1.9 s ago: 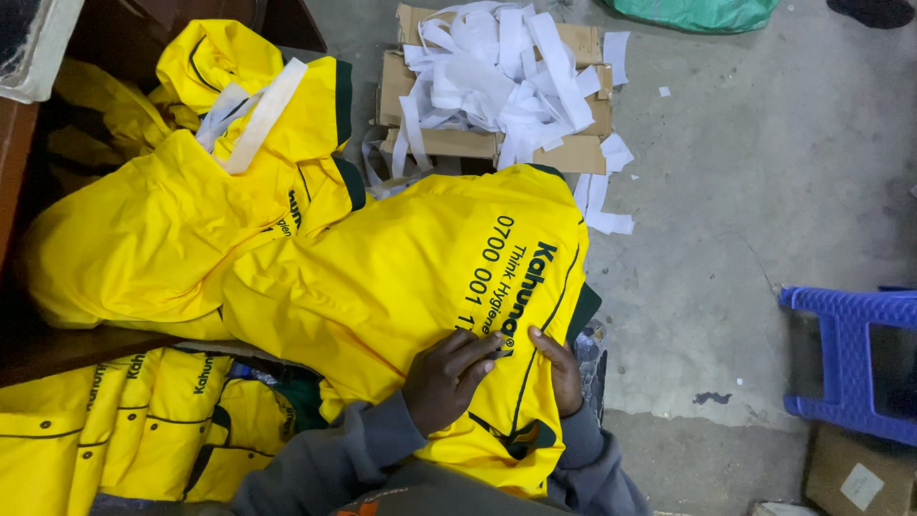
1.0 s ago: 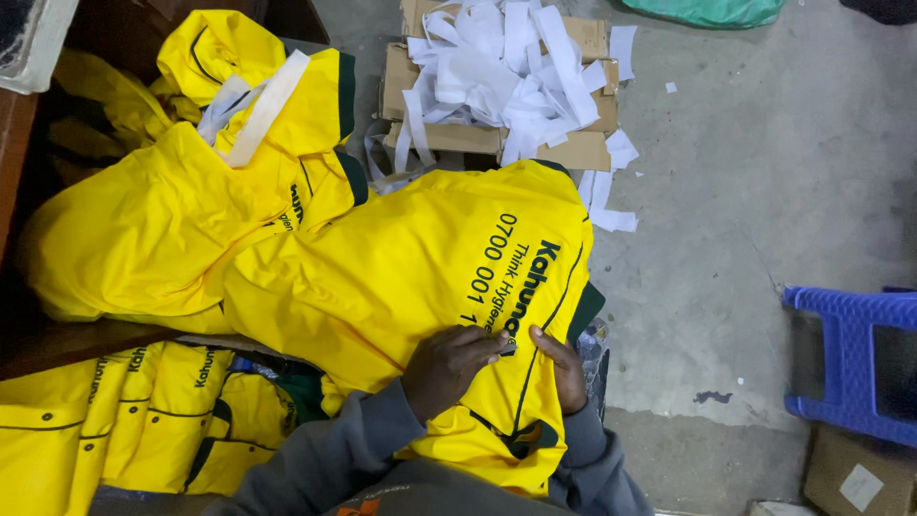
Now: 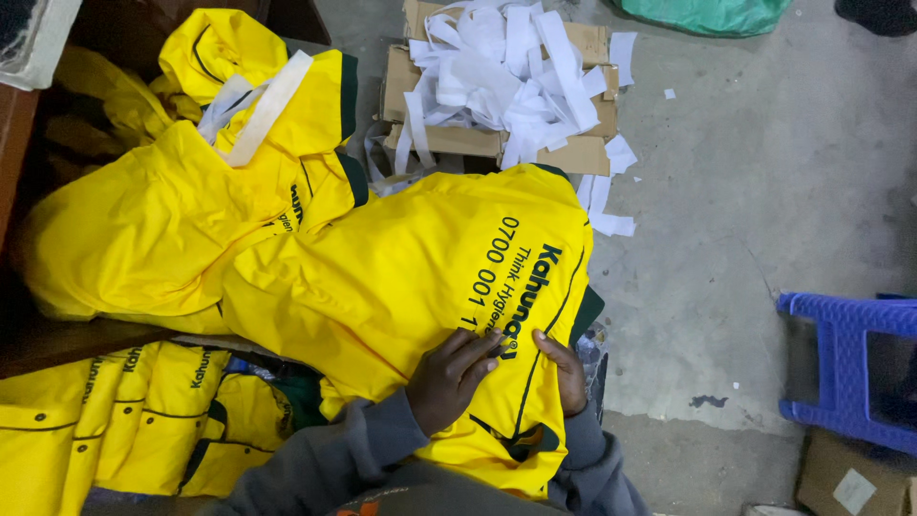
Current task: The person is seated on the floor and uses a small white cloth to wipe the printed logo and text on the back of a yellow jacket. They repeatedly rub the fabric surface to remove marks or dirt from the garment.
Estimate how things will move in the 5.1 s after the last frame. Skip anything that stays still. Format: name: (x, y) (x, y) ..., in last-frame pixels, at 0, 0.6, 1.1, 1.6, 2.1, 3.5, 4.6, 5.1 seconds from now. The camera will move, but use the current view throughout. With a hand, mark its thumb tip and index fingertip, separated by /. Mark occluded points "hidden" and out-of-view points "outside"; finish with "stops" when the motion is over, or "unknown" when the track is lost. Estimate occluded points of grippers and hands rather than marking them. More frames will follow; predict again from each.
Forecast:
small thread snips: (497, 348) (499, 349) (502, 351) (496, 345) (486, 358) (480, 346) (479, 352) (471, 340)
left hand: (495, 368)/(501, 340) (498, 369)/(503, 343) (497, 367)/(507, 349) (494, 362)/(503, 341) (482, 378)/(490, 351) (479, 363)/(482, 340) (477, 370)/(484, 342) (472, 364)/(479, 336)

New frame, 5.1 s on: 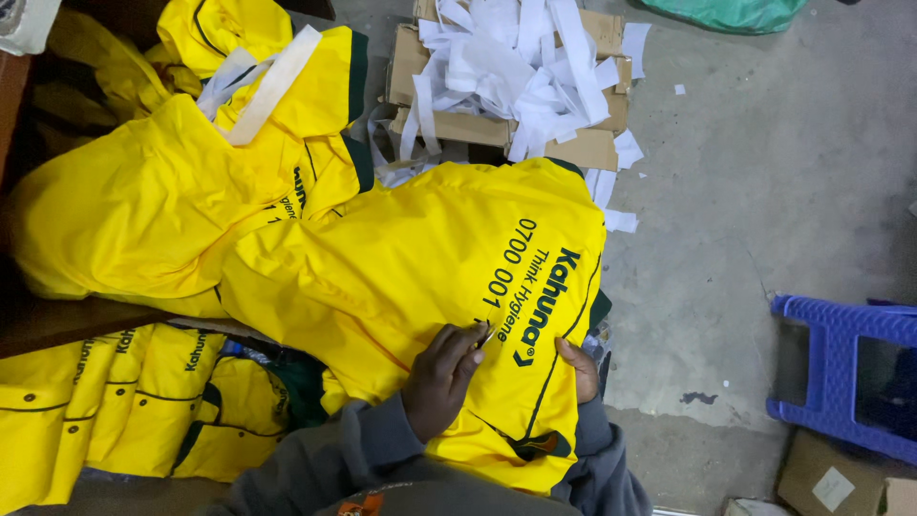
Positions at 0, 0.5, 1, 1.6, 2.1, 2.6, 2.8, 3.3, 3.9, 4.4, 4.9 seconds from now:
small thread snips: (481, 338) (491, 341) (488, 348) (490, 339) (485, 331) (462, 354) (461, 357) (469, 363) (464, 360) (462, 355) (465, 347)
left hand: (482, 363)/(490, 334) (486, 363)/(495, 342) (484, 361)/(496, 339) (481, 351)/(499, 345) (478, 347)/(491, 328) (455, 368)/(466, 349) (456, 369)/(466, 352) (463, 374)/(473, 355) (458, 374)/(469, 354) (456, 365)/(465, 351) (457, 363)/(466, 350)
right hand: (564, 344)/(541, 321) (562, 345)/(541, 322) (563, 348)/(535, 324) (566, 346)/(528, 321) (566, 349)/(530, 319) (568, 347)/(528, 318) (566, 347)/(519, 321) (568, 346)/(526, 315) stops

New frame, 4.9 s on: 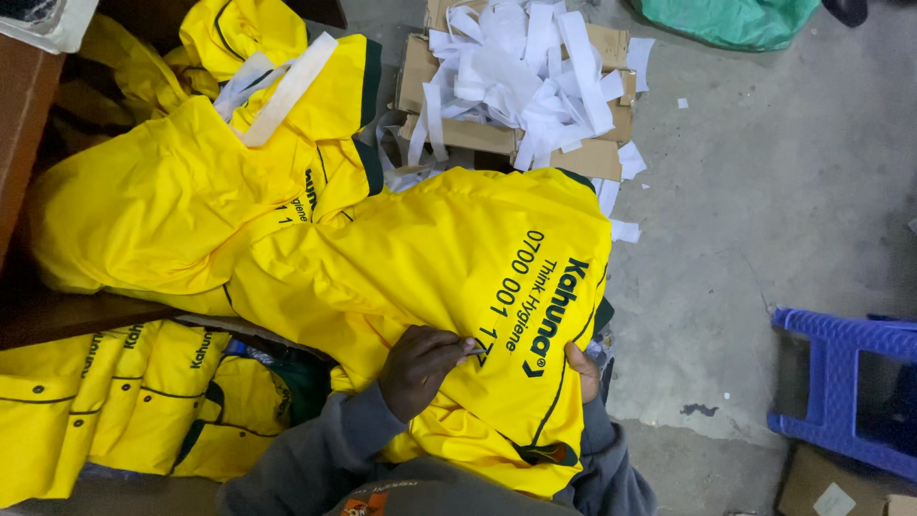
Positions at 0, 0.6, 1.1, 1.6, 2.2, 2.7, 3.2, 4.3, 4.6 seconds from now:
yellow shirt with Kahuna logo and green trim: (449, 291) (447, 290) (447, 289) (447, 288) (448, 287) (448, 286) (447, 288) (429, 295) (445, 285)
small thread snips: (471, 348) (476, 347) (479, 346) (479, 339) (479, 328) (479, 327) (478, 327) (502, 402) (481, 303)
left hand: (463, 364)/(473, 350) (467, 363)/(476, 345) (473, 362)/(483, 347) (475, 355)/(481, 337) (474, 343)/(481, 326) (475, 342)/(482, 321) (476, 338)/(482, 330) (504, 415)/(533, 403) (481, 325)/(501, 297)
right hand: (571, 351)/(533, 323) (569, 355)/(522, 321) (570, 358)/(522, 323) (573, 357)/(534, 327) (565, 363)/(524, 320) (569, 357)/(538, 322) (576, 346)/(523, 325) (512, 305)/(505, 276) (540, 325)/(524, 313)

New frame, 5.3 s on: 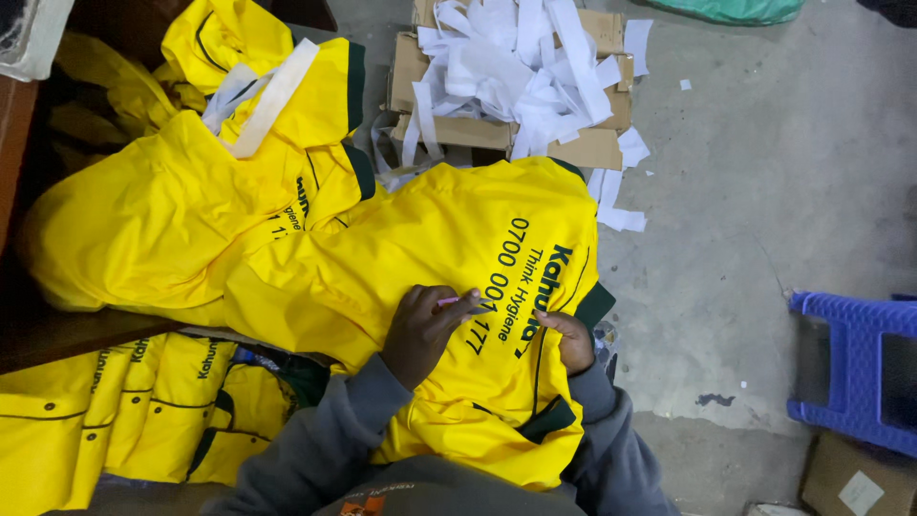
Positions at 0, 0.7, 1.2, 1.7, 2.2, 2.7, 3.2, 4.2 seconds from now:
small thread snips: (470, 305) (477, 302) (471, 300) (470, 298) (467, 294) (475, 297) (475, 289) (484, 287)
left hand: (468, 324)/(484, 301) (474, 319)/(484, 302) (476, 318)/(487, 297) (477, 316)/(487, 302) (473, 311)/(485, 295) (478, 311)/(484, 301) (481, 307)/(489, 293) (480, 303)/(490, 292)
right hand: (545, 319)/(525, 297) (544, 321)/(538, 303) (546, 332)/(530, 337) (547, 331)/(532, 316) (548, 336)/(527, 337) (550, 332)/(521, 327) (547, 340)/(534, 347) (533, 348)/(524, 323)

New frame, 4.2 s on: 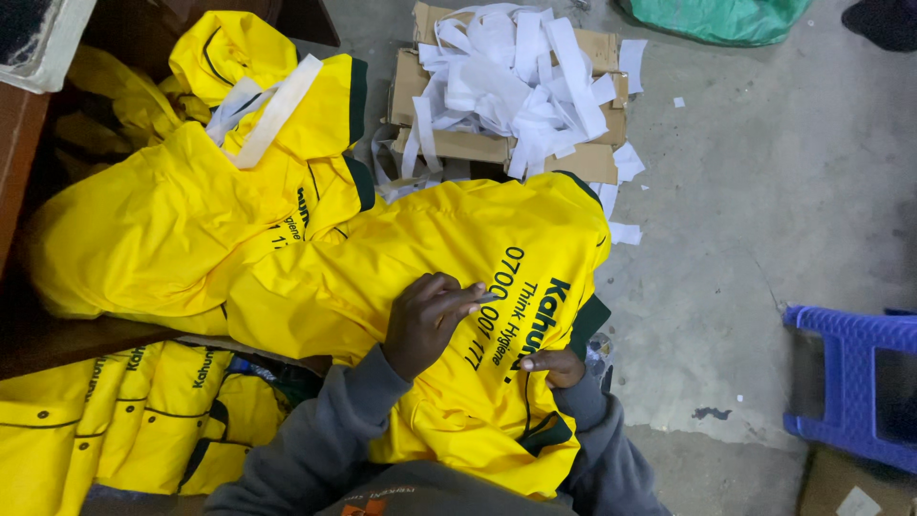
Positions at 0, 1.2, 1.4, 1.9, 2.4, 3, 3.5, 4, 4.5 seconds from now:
small thread snips: (481, 295) (482, 280) (481, 279) (489, 279) (486, 279) (494, 268) (498, 272) stops
left hand: (477, 311)/(487, 301) (485, 299)/(497, 276) (485, 298)/(497, 276) (491, 296)/(502, 277) (489, 290)/(498, 280) (494, 283)/(505, 271) (496, 284)/(506, 275) (496, 281)/(507, 273) (501, 283)/(508, 261)
right hand: (529, 357)/(521, 331) (561, 315)/(530, 290) (561, 317)/(529, 288) (549, 318)/(524, 297) (549, 321)/(528, 291) (549, 319)/(537, 303) (549, 320)/(538, 304) (546, 321)/(540, 306) (548, 326)/(526, 289)

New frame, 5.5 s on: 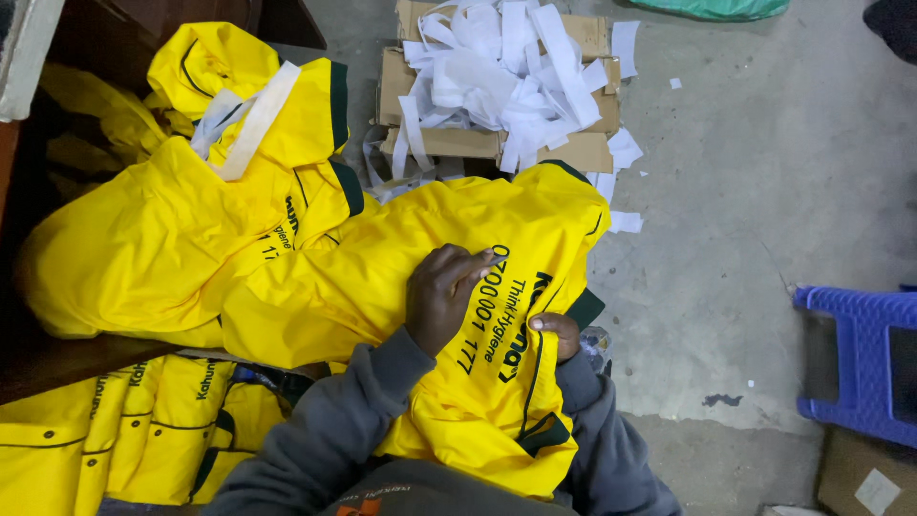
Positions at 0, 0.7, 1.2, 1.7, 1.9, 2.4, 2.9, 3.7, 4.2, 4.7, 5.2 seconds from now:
small thread snips: (487, 264) (494, 290) (491, 288) (491, 286) (494, 286) stops
left hand: (485, 276)/(494, 262) (493, 302)/(501, 290) (490, 300)/(499, 291) (487, 299)/(498, 286) (489, 298)/(501, 284) (498, 299)/(509, 283) (499, 297)/(507, 282) (498, 291)/(508, 279) (489, 304)/(499, 285) stops
right hand: (537, 330)/(525, 302) (531, 318)/(532, 271) (531, 320)/(533, 276) (532, 319)/(534, 278) (527, 319)/(531, 273) (524, 316)/(536, 276) (521, 314)/(539, 272) (527, 315)/(542, 273) (536, 313)/(541, 279) stops

